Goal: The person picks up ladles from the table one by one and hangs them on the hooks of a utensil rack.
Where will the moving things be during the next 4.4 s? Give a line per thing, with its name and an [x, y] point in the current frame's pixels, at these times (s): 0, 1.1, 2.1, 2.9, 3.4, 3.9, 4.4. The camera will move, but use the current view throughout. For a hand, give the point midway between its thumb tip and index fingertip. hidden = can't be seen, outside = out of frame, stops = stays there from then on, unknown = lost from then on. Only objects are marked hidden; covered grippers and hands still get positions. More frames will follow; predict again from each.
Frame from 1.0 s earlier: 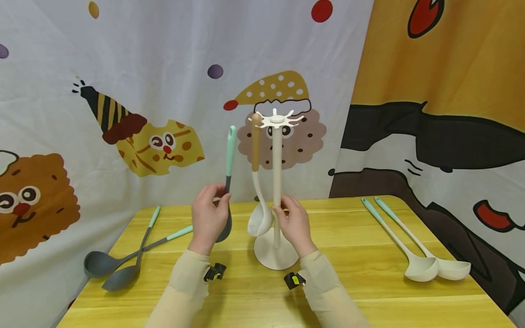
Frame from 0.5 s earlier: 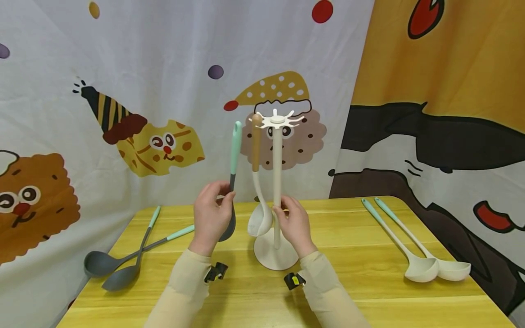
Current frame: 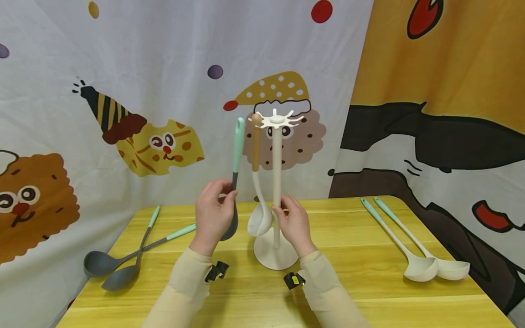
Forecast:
grey ladle with mint handle: [235, 175] [246, 179] [254, 183] stops
left hand: [237, 189] [247, 193] [257, 198] [258, 199] [258, 198] [257, 201] [252, 209]

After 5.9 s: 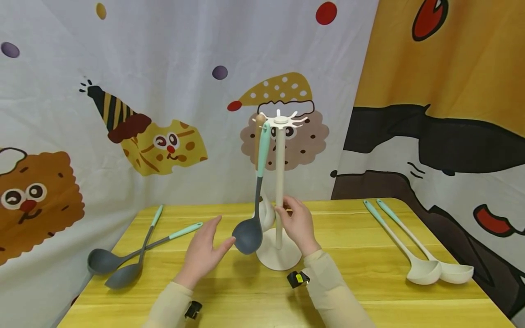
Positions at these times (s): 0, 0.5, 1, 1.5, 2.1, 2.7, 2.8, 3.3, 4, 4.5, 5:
grey ladle with mint handle: [259, 183] [259, 182] [257, 173] [259, 167] [267, 161] stops
left hand: [228, 228] [214, 231] [205, 232] [199, 232] unknown

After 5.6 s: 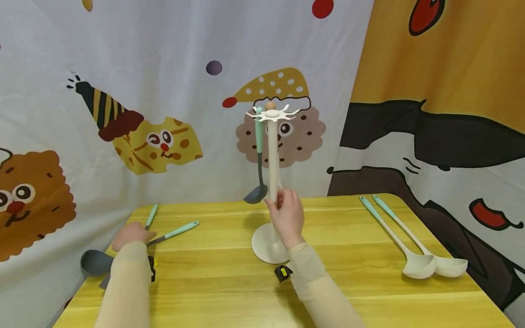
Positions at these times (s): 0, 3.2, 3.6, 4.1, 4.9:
grey serving spoon with mint handle: [147, 229] [157, 228] [158, 226] [162, 223] [172, 214]
left hand: [148, 235] [153, 237] [154, 236] [156, 235] [169, 224]

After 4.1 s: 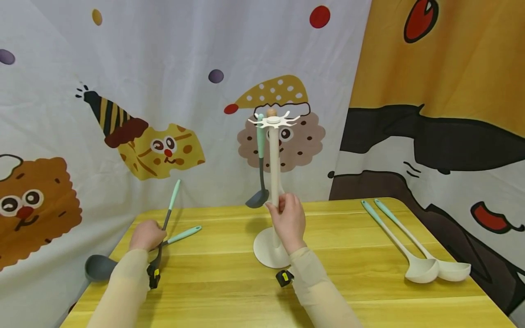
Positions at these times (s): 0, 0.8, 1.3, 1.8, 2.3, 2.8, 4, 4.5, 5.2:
grey serving spoon with mint handle: [165, 226] [175, 217] [182, 211] [193, 200] [204, 193] [210, 188] [232, 171] [235, 170] [241, 168]
left hand: [159, 238] [172, 227] [180, 221] [191, 212] [204, 208] [211, 203] [232, 188] [235, 187] [240, 186]

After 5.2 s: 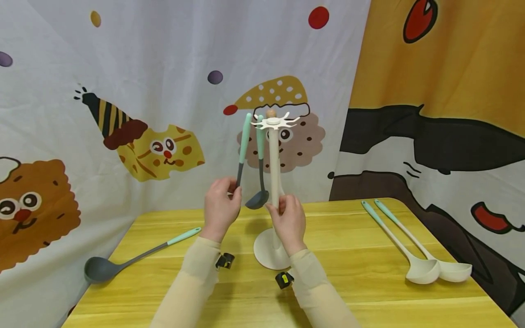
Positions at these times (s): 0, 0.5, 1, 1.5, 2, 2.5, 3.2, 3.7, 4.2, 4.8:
grey serving spoon with mint handle: [240, 169] [243, 170] [248, 171] [252, 173] [254, 173] [257, 175] stops
left hand: [240, 187] [243, 188] [248, 190] [253, 192] [255, 193] [259, 193] [255, 195] [251, 199] [245, 205] [234, 210]

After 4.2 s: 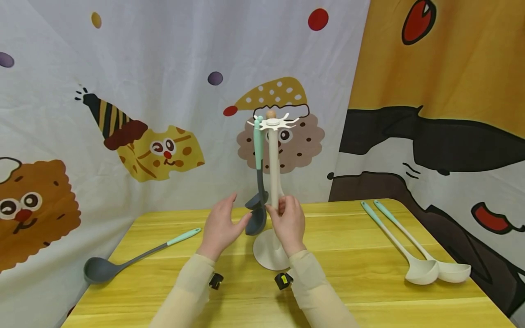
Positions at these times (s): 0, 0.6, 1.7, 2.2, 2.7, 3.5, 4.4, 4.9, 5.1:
left hand: [245, 205] [233, 210] [207, 219] [196, 222] [187, 226] [176, 233] [168, 242] stops

